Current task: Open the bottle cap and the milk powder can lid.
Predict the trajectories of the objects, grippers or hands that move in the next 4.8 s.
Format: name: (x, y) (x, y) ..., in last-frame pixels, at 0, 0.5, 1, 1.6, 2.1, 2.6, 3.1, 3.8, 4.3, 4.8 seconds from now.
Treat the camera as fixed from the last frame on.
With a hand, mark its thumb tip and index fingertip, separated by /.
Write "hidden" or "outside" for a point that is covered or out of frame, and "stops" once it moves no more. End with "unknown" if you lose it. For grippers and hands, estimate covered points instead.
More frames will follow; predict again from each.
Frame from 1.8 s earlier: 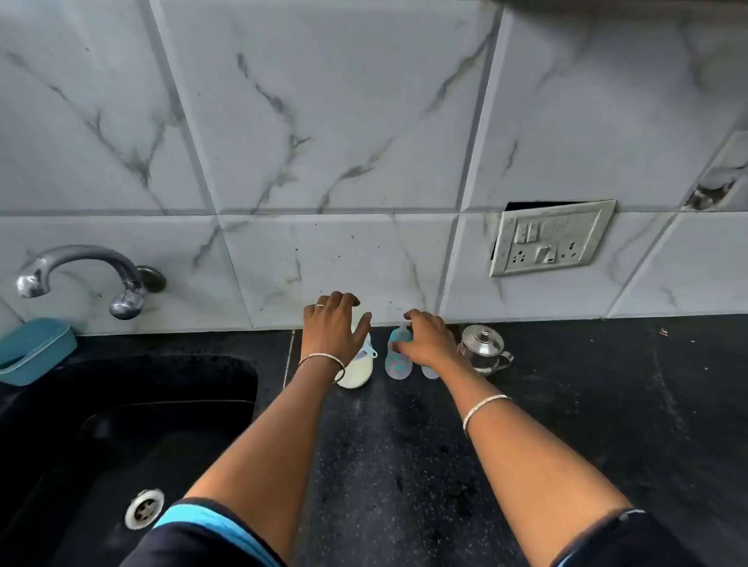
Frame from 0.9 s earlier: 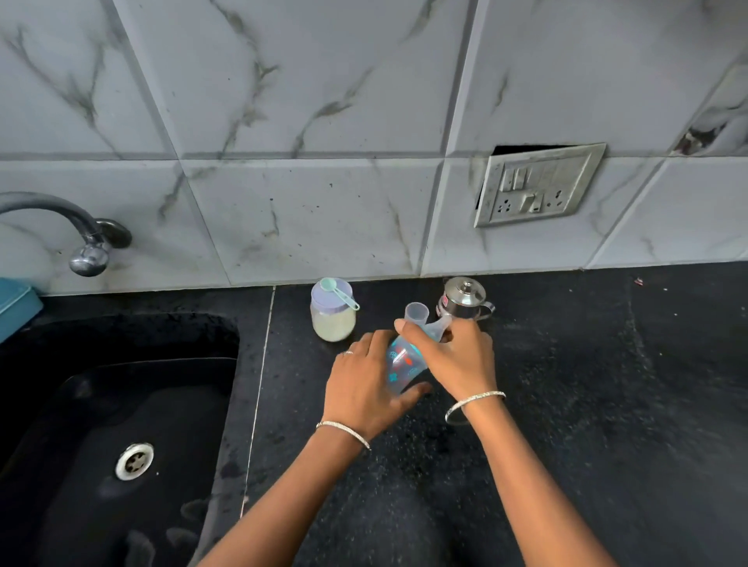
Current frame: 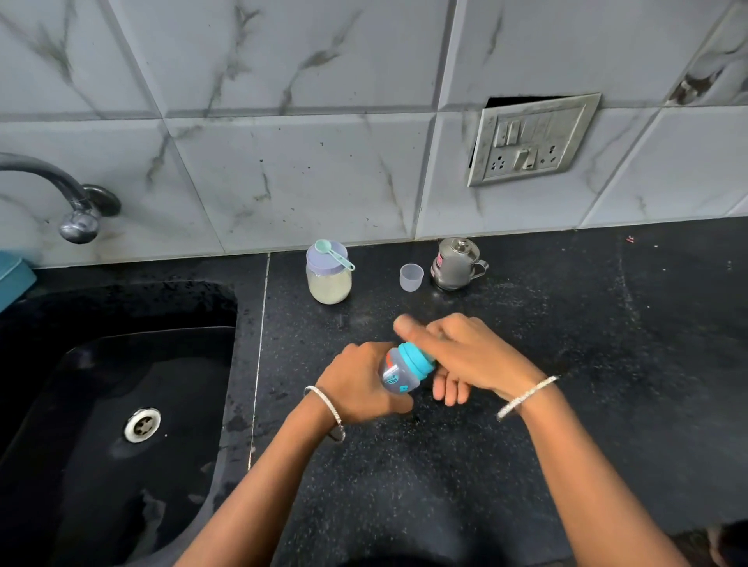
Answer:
clear plastic baby bottle: (393, 374) (391, 366) (403, 347) (400, 353) stops
teal bottle cap with nipple: (416, 359) (444, 319) (441, 355) stops
clear milk powder jar: (330, 282) (330, 282) (330, 282) (330, 282) (330, 282) (327, 279) (325, 324) (328, 372) (333, 365) (338, 372)
lavender jar lid: (326, 257) (326, 257) (326, 257) (326, 257) (326, 257) (325, 256) (342, 297) (349, 336) (347, 343) (366, 341)
mint green measuring spoon: (332, 253) (332, 253) (332, 253) (332, 253) (332, 253) (349, 235) (368, 264) (354, 290) (370, 308) (356, 299)
left hand: (408, 405)/(402, 378) (426, 380)/(407, 354) (434, 366)/(405, 338) (421, 391)/(379, 316) (346, 290)/(296, 257) (349, 295)/(311, 265) (349, 333)/(316, 301) (349, 397)/(346, 333) (357, 406)/(333, 328) (357, 413)/(341, 340)
right hand: (396, 321)/(417, 361) (431, 348)/(427, 310) (430, 373)/(436, 344) (445, 391)/(443, 326) (341, 256)/(353, 246) (361, 255)/(347, 244) (315, 295)/(354, 286) (328, 331)/(353, 329) (329, 320)/(370, 347) (377, 377)/(341, 317)

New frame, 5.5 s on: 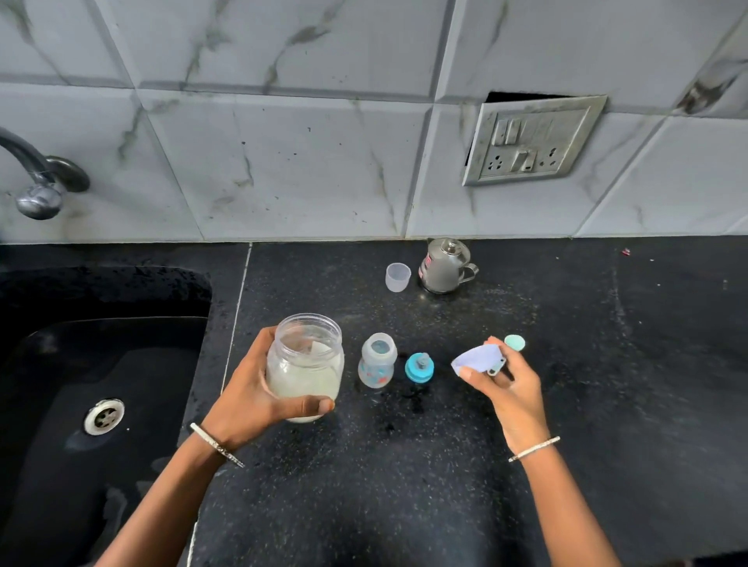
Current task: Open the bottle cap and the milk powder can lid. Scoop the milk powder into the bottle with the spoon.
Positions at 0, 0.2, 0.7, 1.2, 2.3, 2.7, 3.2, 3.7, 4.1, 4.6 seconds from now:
clear milk powder jar: (305, 368) (306, 370) (310, 383) (329, 402) (319, 384) (321, 382) (322, 383) (318, 381) stops
lavender jar lid: (477, 360) (472, 373) (452, 380) stops
mint green measuring spoon: (507, 352) (502, 364) (500, 355) (357, 397) (366, 368) (367, 364) (368, 359) (406, 336) (396, 352) (388, 345)
left hand: (329, 410)/(307, 333) (332, 413)/(308, 335) (333, 434)/(310, 348) (343, 444)/(338, 355) (342, 432)/(323, 346) (344, 431)/(325, 345) (344, 430)/(324, 346) (343, 431)/(316, 347) stops
right hand: (462, 375)/(484, 342) (454, 396)/(483, 357) (484, 375)/(481, 350) (359, 402)/(354, 403) (386, 370)/(395, 322) (387, 370)/(387, 345) (393, 363)/(392, 351) (422, 340)/(425, 333) (403, 363)/(403, 346) (409, 359)/(402, 348)

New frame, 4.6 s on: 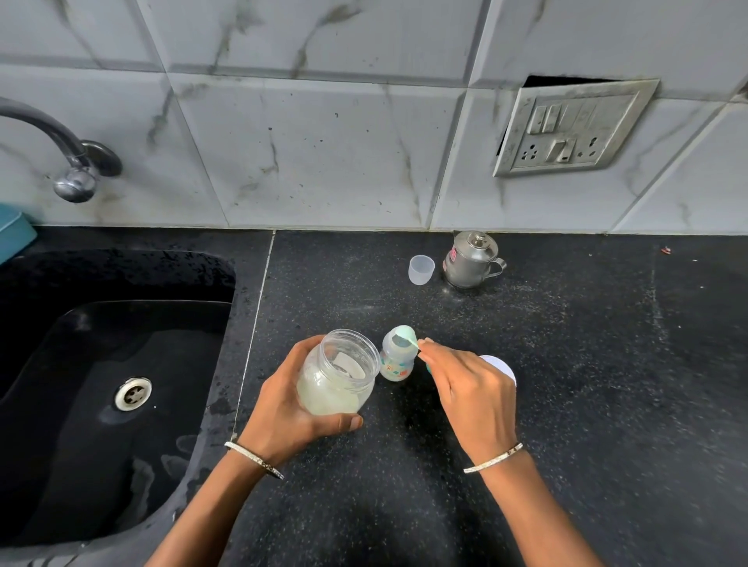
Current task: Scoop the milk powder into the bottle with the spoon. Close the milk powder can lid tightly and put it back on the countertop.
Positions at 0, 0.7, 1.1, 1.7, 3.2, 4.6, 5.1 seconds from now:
clear milk powder jar: (338, 375) (336, 374) (341, 376) (339, 372) (346, 389) (340, 395) (347, 369)
lavender jar lid: (499, 372) (499, 372) (493, 379) (462, 335) (364, 372) (363, 370) (364, 347)
mint green measuring spoon: (411, 339) (464, 322) (525, 350) (484, 309) (392, 320) (358, 311) (396, 299)
left hand: (361, 427)/(336, 343) (362, 426)/(336, 341) (363, 430)/(341, 344) (365, 426)/(340, 341) (366, 436)/(358, 341) (355, 432)/(357, 351) (368, 411)/(361, 323)
right hand: (433, 355)/(426, 343) (472, 337)/(475, 327) (495, 376)/(511, 348) (437, 358)/(454, 302) (354, 381)/(373, 342) (381, 411)/(347, 328) (351, 372)/(372, 310)

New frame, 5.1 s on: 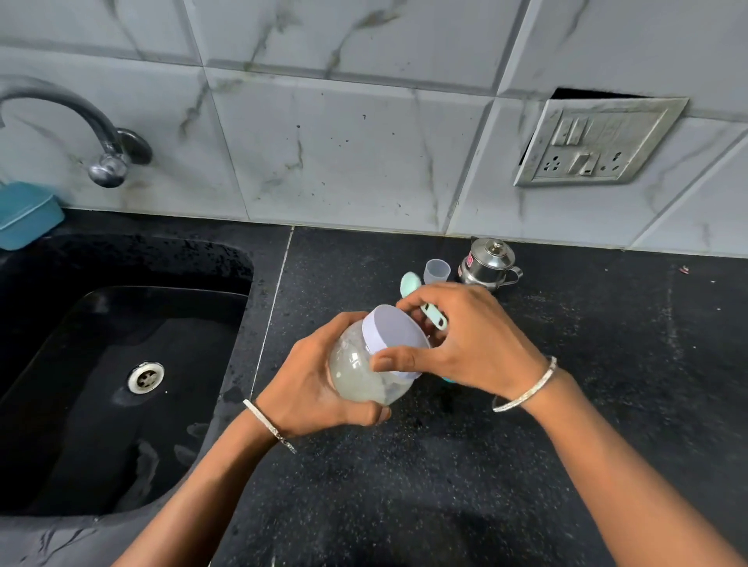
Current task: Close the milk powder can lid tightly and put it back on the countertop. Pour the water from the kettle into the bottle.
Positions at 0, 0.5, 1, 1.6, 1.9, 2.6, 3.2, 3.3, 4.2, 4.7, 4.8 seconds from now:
clear plastic baby bottle: (409, 356) (409, 356) (409, 356) (409, 356) (409, 356) (409, 356) (409, 356) (411, 353) (364, 299) (364, 303) (368, 305)
clear milk powder jar: (366, 365) (363, 364) (353, 335) (351, 266) (346, 263) stops
lavender jar lid: (396, 340) (386, 335) (374, 302) (351, 242) (346, 242) stops
mint green measuring spoon: (422, 298) (411, 307) (376, 249) (402, 207) (363, 229) (351, 239) stops
small steel kettle: (487, 264) (487, 264) (487, 264) (487, 264) (487, 264) (487, 264) (487, 264) (487, 264) (487, 265) (495, 279) (500, 283)
left hand: (384, 407)/(381, 321) (380, 406)/(372, 315) (386, 369)/(368, 290) (376, 283)/(338, 235) (370, 275)/(333, 237) (361, 290)/(315, 243) (416, 377)/(399, 327) (429, 375)/(408, 328) (384, 302)/(363, 282) (389, 302)/(361, 285) (393, 305)/(365, 287)
right hand: (373, 366)/(393, 309) (357, 362)/(387, 328) (346, 304)/(371, 280) (407, 227)/(402, 209) (371, 248)/(372, 248) (365, 245)/(367, 256) (489, 299)/(481, 311) (502, 313)/(493, 325) (505, 257)/(500, 280) (506, 273)/(514, 284) (513, 278)/(526, 293)

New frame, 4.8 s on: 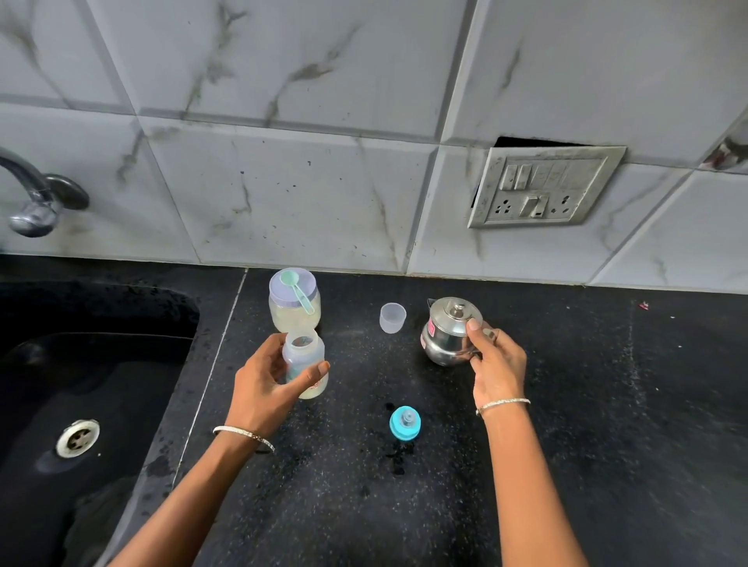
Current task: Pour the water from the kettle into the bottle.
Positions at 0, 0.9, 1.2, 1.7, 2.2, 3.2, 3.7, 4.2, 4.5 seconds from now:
clear plastic baby bottle: (305, 364) (342, 421) (337, 431) (334, 434) (327, 425) (333, 421) stops
small steel kettle: (451, 332) (422, 431) (415, 423) (406, 421) (397, 411) (401, 403) (410, 400) (403, 406) (401, 406)
left hand: (328, 366)/(305, 343) (362, 462)/(348, 415) (356, 477)/(344, 421) (350, 479)/(341, 425) (346, 464)/(331, 410) (349, 459)/(336, 401) stops
right hand: (464, 326)/(475, 343) (441, 376)/(436, 399) (426, 370)/(415, 376) (414, 367)/(403, 366) (405, 357)/(392, 353) (404, 353)/(394, 346) (416, 348)/(406, 338) (408, 350)/(402, 344) (409, 355)/(402, 344)

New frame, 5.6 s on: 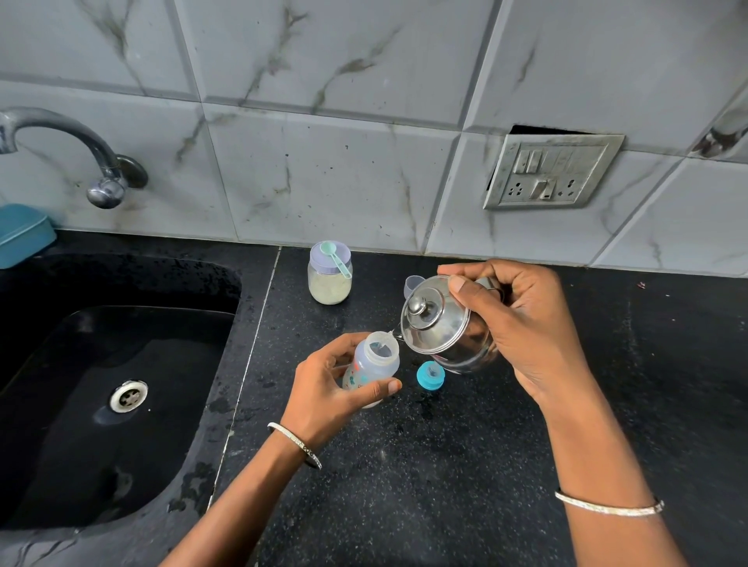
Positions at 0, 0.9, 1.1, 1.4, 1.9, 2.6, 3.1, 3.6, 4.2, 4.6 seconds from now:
clear plastic baby bottle: (372, 366) (372, 366) (371, 367) (370, 367) (371, 374) (379, 390) (360, 363) (341, 362) (335, 363) (333, 357)
small steel kettle: (449, 324) (444, 327) (443, 328) (440, 330) (441, 335) (462, 353) (435, 331) (414, 333) (404, 335) (402, 327)
left hand: (398, 384)/(383, 342) (399, 385)/(382, 341) (398, 385)/(382, 341) (398, 385)/(382, 341) (398, 393)/(380, 348) (411, 408)/(389, 360) (387, 379)/(372, 336) (365, 380)/(358, 335) (355, 383)/(349, 330) (352, 379)/(343, 330)
right hand: (453, 285)/(448, 272) (448, 290)/(443, 277) (447, 292)/(441, 281) (444, 293)/(439, 281) (445, 298)/(441, 287) (465, 311)/(458, 299) (443, 289)/(437, 276) (424, 292)/(418, 280) (411, 294)/(405, 281) (404, 286)/(402, 273)

